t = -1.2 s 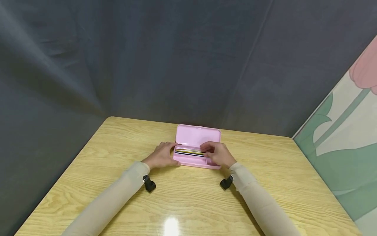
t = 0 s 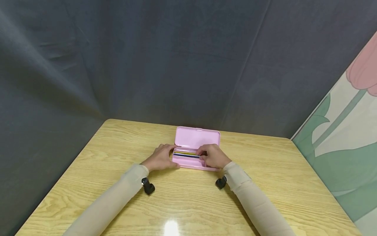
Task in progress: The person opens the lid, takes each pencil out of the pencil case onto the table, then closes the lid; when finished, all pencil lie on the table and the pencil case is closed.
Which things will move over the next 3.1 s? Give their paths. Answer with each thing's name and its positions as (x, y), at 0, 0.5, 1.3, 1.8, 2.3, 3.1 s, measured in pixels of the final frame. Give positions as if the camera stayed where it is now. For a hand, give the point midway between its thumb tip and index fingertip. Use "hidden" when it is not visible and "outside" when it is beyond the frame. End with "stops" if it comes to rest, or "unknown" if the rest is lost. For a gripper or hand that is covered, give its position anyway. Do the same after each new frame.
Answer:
dark blue pencil: hidden (201, 151) (229, 139) (236, 150) (230, 158) (230, 159)
right hand: (202, 157) (207, 151) (233, 137) (239, 146) (233, 154) (235, 152)

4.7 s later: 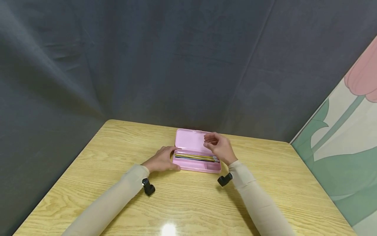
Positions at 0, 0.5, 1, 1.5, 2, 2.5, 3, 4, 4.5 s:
yellow pencil: hidden hidden hidden hidden hidden (197, 159) (200, 153) (218, 144) (232, 145)
right hand: (208, 141) (200, 154) (200, 157) (199, 159) (199, 160) (200, 160) (201, 152) (220, 140) (235, 139)

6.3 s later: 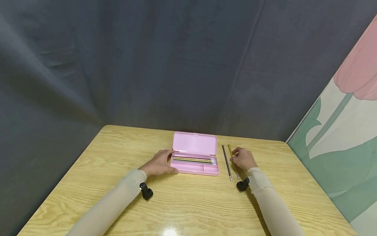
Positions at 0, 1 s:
right hand: (236, 157) (233, 140)

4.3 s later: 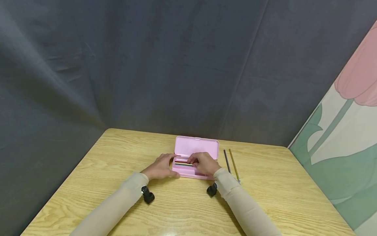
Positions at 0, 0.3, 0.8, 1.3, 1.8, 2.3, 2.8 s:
yellow pencil: hidden hidden (195, 165) (199, 161) (205, 159) (218, 154) (234, 153)
right hand: (196, 165) (196, 165) (196, 165) (199, 158) (205, 152) (217, 146) (236, 144)

